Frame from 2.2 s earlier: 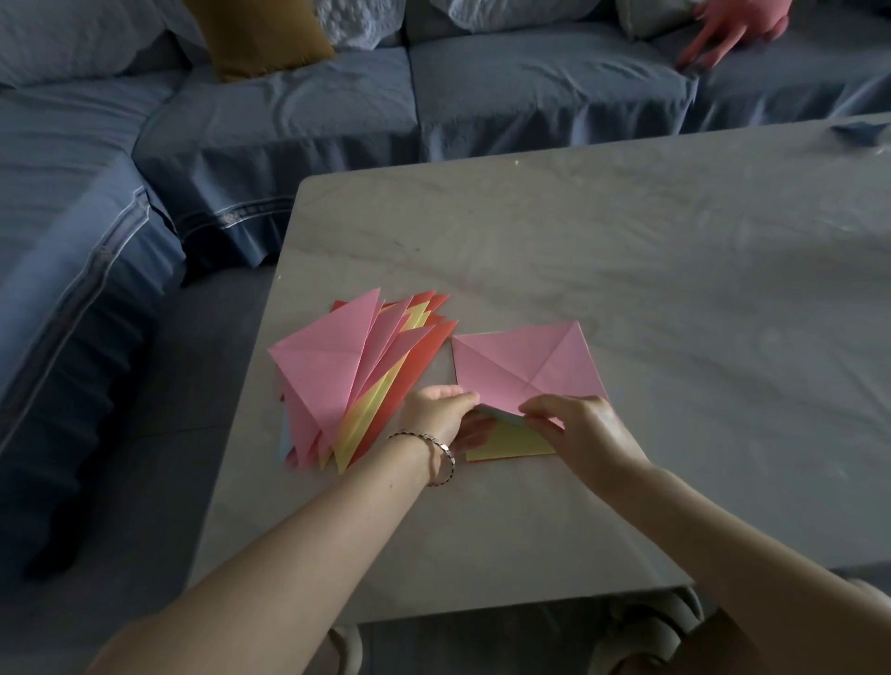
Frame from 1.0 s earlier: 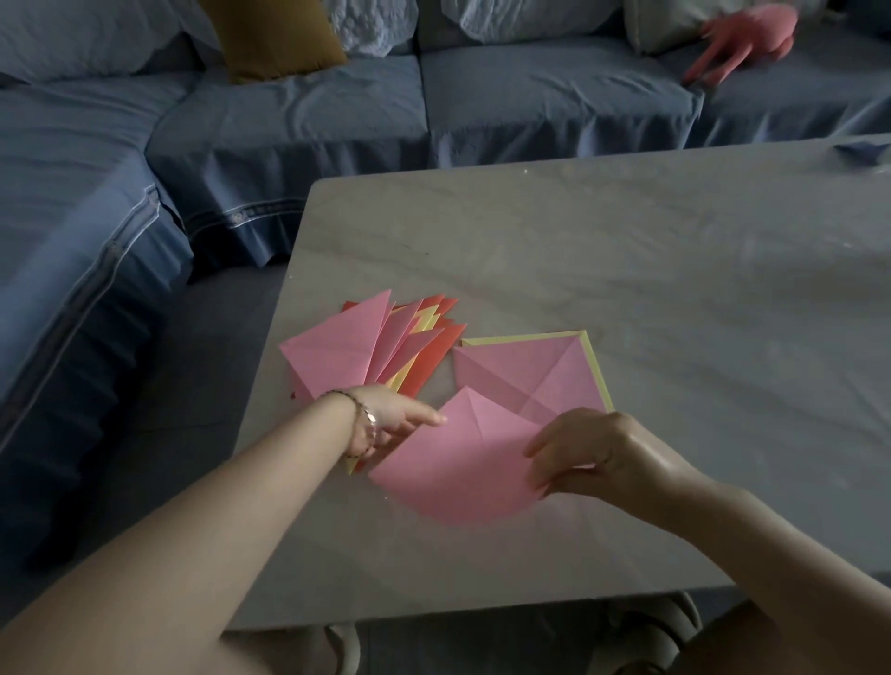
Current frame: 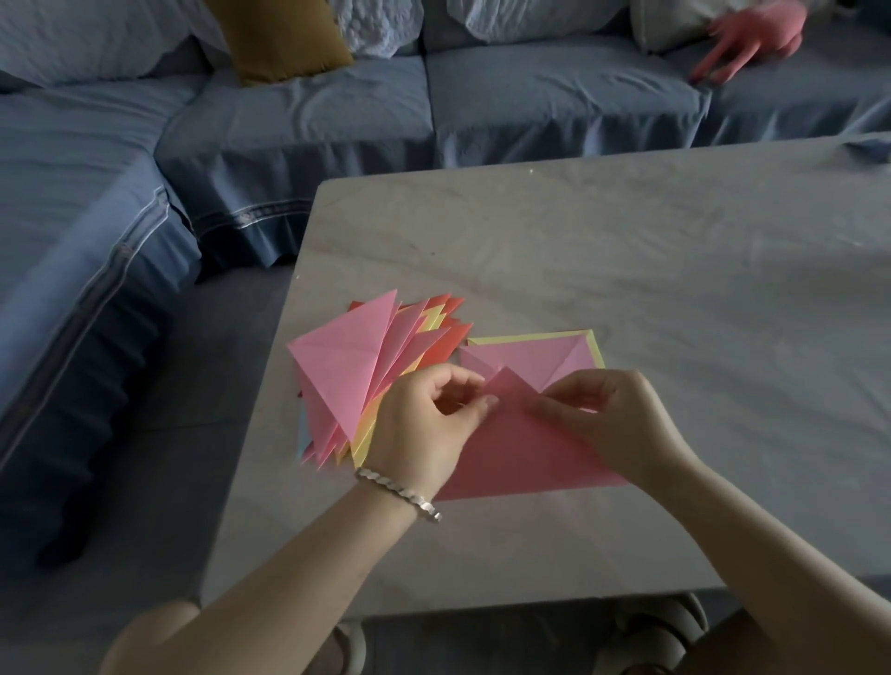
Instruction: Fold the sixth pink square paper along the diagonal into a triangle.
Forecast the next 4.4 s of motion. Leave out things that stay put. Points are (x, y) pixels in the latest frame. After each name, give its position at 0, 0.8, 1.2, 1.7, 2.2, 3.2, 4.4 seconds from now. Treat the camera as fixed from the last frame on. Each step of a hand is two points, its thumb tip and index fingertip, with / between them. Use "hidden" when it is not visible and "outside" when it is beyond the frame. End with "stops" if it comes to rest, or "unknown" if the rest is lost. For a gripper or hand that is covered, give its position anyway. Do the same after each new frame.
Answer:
pink square paper: (512, 443) (522, 438) (522, 438) (519, 429) (474, 445) (404, 467) (367, 361)
left hand: (497, 395)/(496, 386) (501, 394)/(511, 365) (503, 387)/(509, 354) (497, 382)/(503, 346) (468, 372)/(473, 365) (345, 437)/(347, 436) (299, 321)/(301, 322)
right hand: (524, 402)/(534, 406) (528, 391)/(533, 378) (531, 387)/(535, 373) (529, 387)/(531, 378) (487, 395)/(471, 383) (431, 409)/(441, 378) (494, 464)/(495, 408)

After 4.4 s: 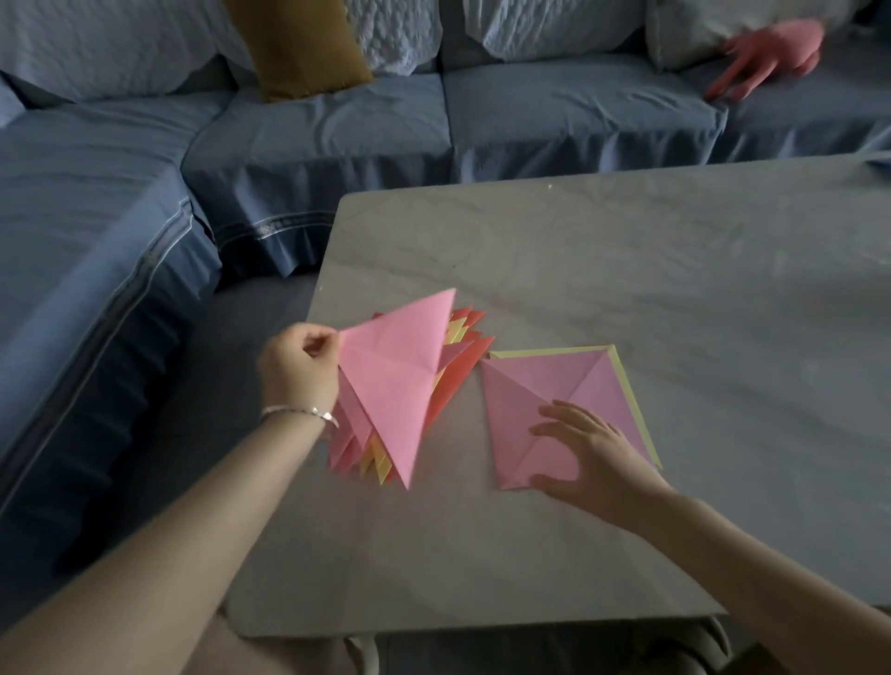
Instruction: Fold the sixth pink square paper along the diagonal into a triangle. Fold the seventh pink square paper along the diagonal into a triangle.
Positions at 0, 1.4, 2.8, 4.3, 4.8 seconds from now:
pink square paper: (397, 373) (366, 363) stops
pink square paper: (554, 408) (528, 457) (554, 447) (566, 462) (559, 459)
left hand: (330, 332)/(331, 333) (457, 453)/(460, 444) (526, 398)/(543, 372) (546, 404)/(546, 382) (540, 397)/(544, 381)
right hand: (520, 479)/(521, 422) (595, 479)/(585, 473) (573, 405)/(580, 396) (556, 406)/(568, 397) (555, 396)/(555, 390)

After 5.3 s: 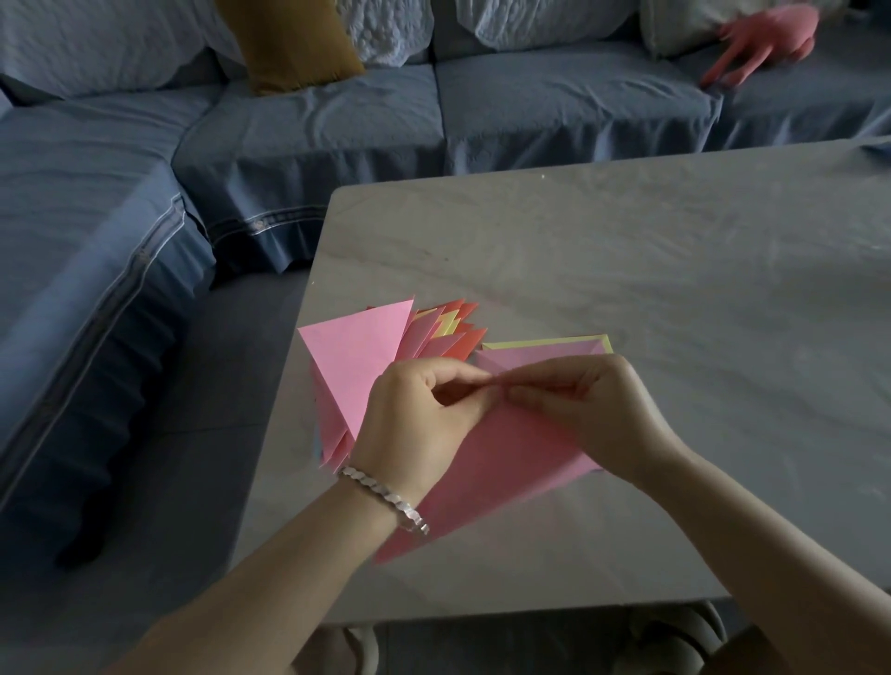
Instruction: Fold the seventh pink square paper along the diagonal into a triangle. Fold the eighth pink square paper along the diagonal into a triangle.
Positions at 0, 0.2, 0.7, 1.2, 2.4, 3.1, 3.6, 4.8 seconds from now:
pink square paper: (494, 462) (477, 472) (412, 468) (415, 473) (416, 476) (357, 357) (371, 361) (371, 361)
pink square paper: (543, 355) (543, 355) (543, 355) (543, 355) (543, 355) (543, 355) (543, 355) (534, 422)
left hand: (499, 387)/(507, 378) (471, 398)/(477, 388) (374, 431)/(376, 428) (370, 434)/(373, 432) (367, 436)/(369, 432) (301, 328)/(289, 317) (493, 435)/(473, 411) (501, 393)/(483, 402)
right hand: (504, 393)/(490, 379) (491, 382)/(476, 367) (415, 501)/(401, 470) (449, 434)/(465, 392) (418, 618)/(409, 604) (547, 481)/(537, 413) (554, 508)/(537, 443) (538, 478)/(540, 478)

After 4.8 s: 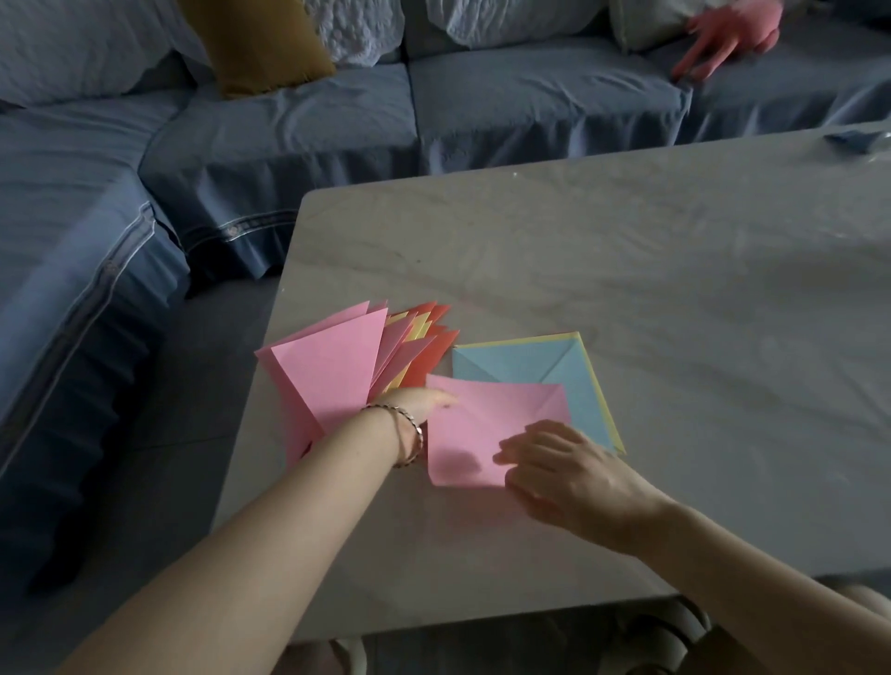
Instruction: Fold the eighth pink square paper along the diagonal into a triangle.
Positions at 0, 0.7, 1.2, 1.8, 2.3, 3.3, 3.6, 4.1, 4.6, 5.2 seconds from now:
pink square paper: (490, 429) (487, 423) (506, 459) (520, 438) (519, 438) (521, 438) (521, 446) (509, 479) (472, 450) (479, 453)
left hand: (471, 396)/(455, 405) (463, 374)/(468, 365) (500, 399)/(510, 413) (506, 393)/(507, 369) (492, 390)/(499, 362) (499, 388)/(505, 354) (499, 388)/(504, 370) (478, 434)/(489, 431) (432, 453)/(431, 449) (426, 450)/(430, 453)
right hand: (506, 481)/(510, 481) (521, 410)/(515, 402) (516, 408)/(520, 405) (519, 386)/(530, 383) (529, 385)/(528, 372) (524, 395)/(529, 377) (522, 395)/(530, 383) (488, 420)/(477, 417) (487, 463)/(472, 435) (489, 370)/(487, 353)

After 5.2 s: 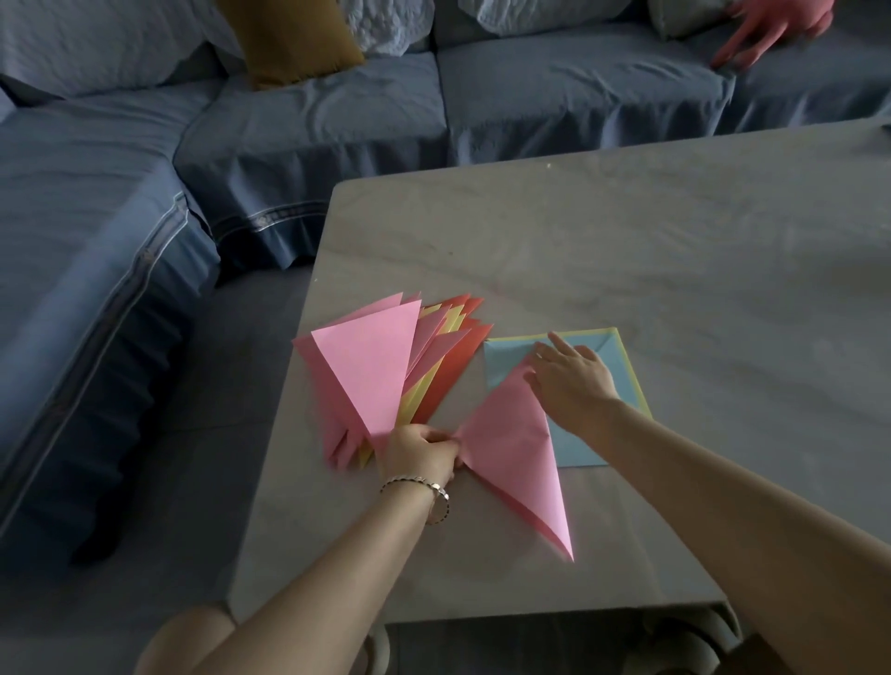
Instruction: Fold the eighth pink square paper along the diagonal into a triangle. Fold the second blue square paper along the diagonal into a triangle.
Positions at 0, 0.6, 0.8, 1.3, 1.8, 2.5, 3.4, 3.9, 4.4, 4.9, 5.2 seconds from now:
pink square paper: (515, 448) (512, 450) (510, 452) (514, 452) (434, 362) (388, 360) stops
blue square paper: (568, 390) (568, 390) (568, 390) (568, 390) (568, 390) (571, 399) (527, 439) (505, 443) (555, 465) (573, 462) (568, 460)
left hand: (460, 443)/(466, 447) (463, 439)/(467, 444) (466, 435)/(467, 440) (459, 447)/(466, 446) (375, 338)/(381, 339) (519, 387)/(500, 402) (481, 416)/(476, 425) (441, 410)/(448, 412) (540, 406)/(532, 435) (543, 409)/(544, 381) (529, 405)/(535, 377)
right hand: (524, 364)/(521, 347) (522, 423)/(524, 359) (524, 458)/(525, 382) (544, 556)/(538, 419) (554, 487)/(546, 409) (564, 450)/(568, 458) (545, 490)/(530, 479) (591, 476)/(579, 469) (555, 418)/(568, 423) (552, 404)/(566, 408) (555, 406)/(576, 396)

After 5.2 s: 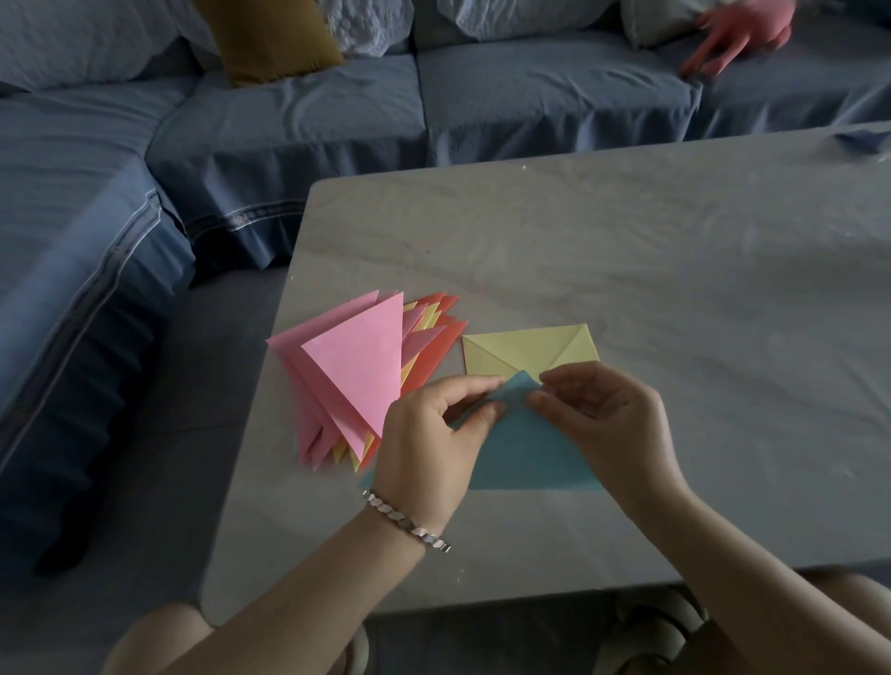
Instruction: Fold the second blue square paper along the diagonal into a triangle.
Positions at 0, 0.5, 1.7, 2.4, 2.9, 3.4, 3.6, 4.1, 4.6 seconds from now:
blue square paper: (526, 443) (526, 440) (483, 421) (486, 431) (484, 433) (484, 433) (484, 431) (467, 410) (352, 353)
left hand: (497, 396)/(502, 369) (501, 400)/(508, 364) (454, 398)/(444, 414) (438, 413)/(424, 434) (437, 413)/(423, 434) (435, 416)/(418, 436) (435, 416)/(417, 437) (424, 385)/(418, 409) (429, 366)/(415, 331)
right hand: (521, 396)/(539, 385) (523, 395)/(536, 386) (481, 460)/(469, 442) (508, 384)/(518, 356) (515, 384)/(524, 354) (524, 483)/(508, 487) (513, 525)/(500, 523) (533, 509)/(520, 506) (527, 454)/(524, 399)

